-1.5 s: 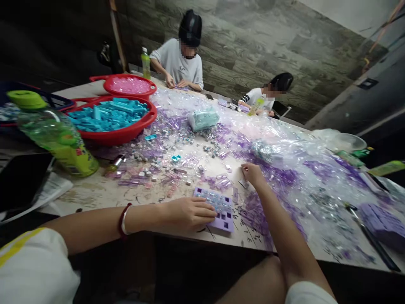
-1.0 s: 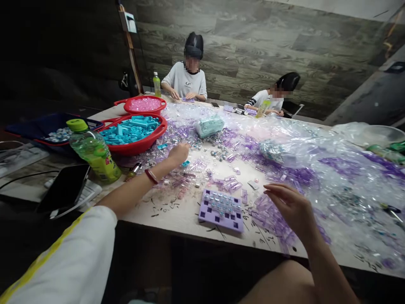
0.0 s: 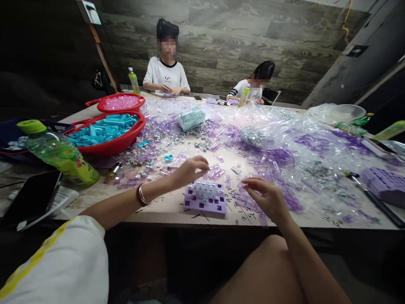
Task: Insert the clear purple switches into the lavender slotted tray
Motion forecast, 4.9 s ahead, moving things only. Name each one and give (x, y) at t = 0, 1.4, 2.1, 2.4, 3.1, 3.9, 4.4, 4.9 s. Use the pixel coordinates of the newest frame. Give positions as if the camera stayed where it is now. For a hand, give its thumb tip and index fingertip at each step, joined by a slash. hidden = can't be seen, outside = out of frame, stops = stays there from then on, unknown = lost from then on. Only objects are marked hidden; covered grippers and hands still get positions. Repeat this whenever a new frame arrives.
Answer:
left hand: (205, 171)/(208, 172) (212, 194)/(211, 196) (207, 191)/(209, 192) (207, 192)/(209, 193) (208, 199)/(210, 189) (206, 197)/(208, 191) (210, 201)/(207, 191) (210, 202)/(207, 193)
right hand: (246, 187)/(242, 183) (238, 190)/(233, 188) (235, 190)/(229, 187) (235, 190)/(229, 187) (212, 196)/(207, 193) (211, 195)/(208, 194) (244, 157)/(242, 152) (235, 157)/(231, 153)

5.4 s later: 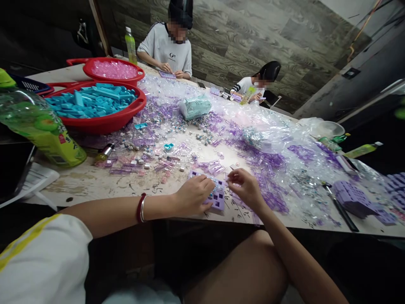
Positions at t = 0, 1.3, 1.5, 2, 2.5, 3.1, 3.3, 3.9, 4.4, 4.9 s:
left hand: (212, 202)/(211, 193) (213, 195)/(209, 194) (210, 194)/(207, 198) (208, 195)/(205, 199) (204, 182)/(206, 183) (176, 127)/(175, 127) (178, 127)/(175, 125) (177, 129)/(179, 125) (203, 183)/(208, 180) (200, 182)/(208, 181)
right hand: (229, 182)/(228, 179) (216, 197)/(212, 200) (215, 196)/(212, 199) (212, 193)/(207, 201) (211, 183)/(209, 189) (179, 128)/(176, 127) (176, 129)/(174, 127) (199, 141)/(199, 138) (220, 193)/(217, 191) (223, 196)/(216, 191)

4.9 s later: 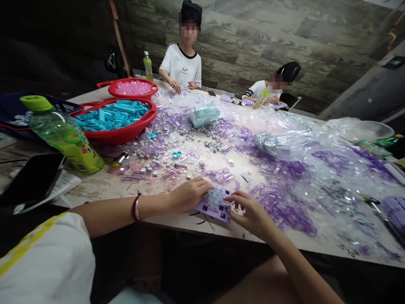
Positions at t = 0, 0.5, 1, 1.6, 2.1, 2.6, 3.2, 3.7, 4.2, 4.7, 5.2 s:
left hand: (206, 192)/(215, 191) (206, 192)/(214, 191) (205, 192)/(214, 192) (206, 193)/(214, 192) (206, 192)/(215, 191) (206, 192)/(214, 189) (205, 192)/(214, 190) (206, 191)/(214, 190) (207, 192)/(217, 190) (223, 205)/(230, 198) (224, 210)/(226, 200)

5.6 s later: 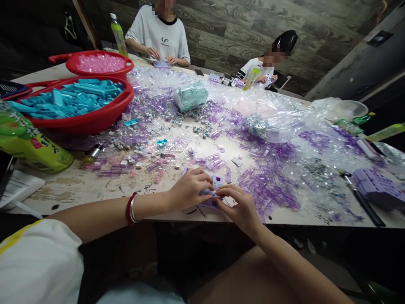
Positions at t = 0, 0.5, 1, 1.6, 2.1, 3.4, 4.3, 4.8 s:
lavender slotted tray: (202, 187) (202, 188) (200, 187) (198, 185) (195, 183) (199, 188) stops
left hand: (215, 197)/(213, 192) (215, 197)/(214, 194) (214, 195)/(213, 196) (212, 193)/(216, 184) (210, 194)/(211, 191) (209, 200)/(206, 197) (211, 203)/(218, 180) (211, 209)/(219, 179)
right hand: (219, 197)/(216, 196) (217, 196)/(216, 202) (216, 194)/(213, 201) (216, 195)/(211, 202) (213, 196)/(209, 200) (239, 144)/(237, 146) (252, 148)/(250, 147) (247, 144)/(244, 142)

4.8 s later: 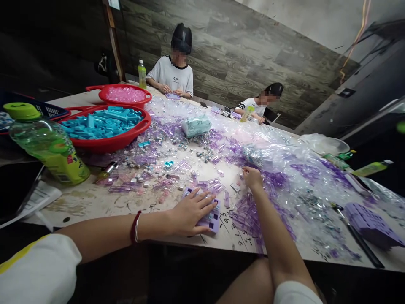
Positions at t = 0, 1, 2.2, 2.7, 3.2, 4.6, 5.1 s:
left hand: (212, 233)/(219, 203) (211, 244)/(224, 216) (210, 222)/(215, 199) stops
right hand: (244, 171)/(242, 169) (241, 177)/(240, 176) (237, 170)/(235, 167) (236, 170)/(235, 166) (237, 168)/(235, 163) (254, 199)/(253, 192) (253, 205)/(256, 192)

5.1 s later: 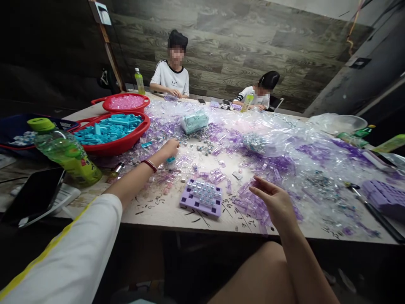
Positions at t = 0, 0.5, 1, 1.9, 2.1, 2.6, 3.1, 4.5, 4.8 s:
left hand: (176, 149)/(178, 149) (179, 148)/(178, 147) (220, 206)/(224, 206) (218, 203)/(219, 201) (218, 202)/(218, 201) (215, 199)/(219, 201) (218, 201)/(218, 200) (217, 205)/(216, 202) (216, 205)/(214, 204)
right hand: (251, 187)/(255, 176) (249, 191)/(254, 184) (248, 192)/(253, 185) (232, 206)/(232, 197) (232, 206)/(233, 198) (233, 206)/(233, 199) (231, 207)/(231, 199) (221, 205)/(214, 206) (221, 204)/(216, 206)

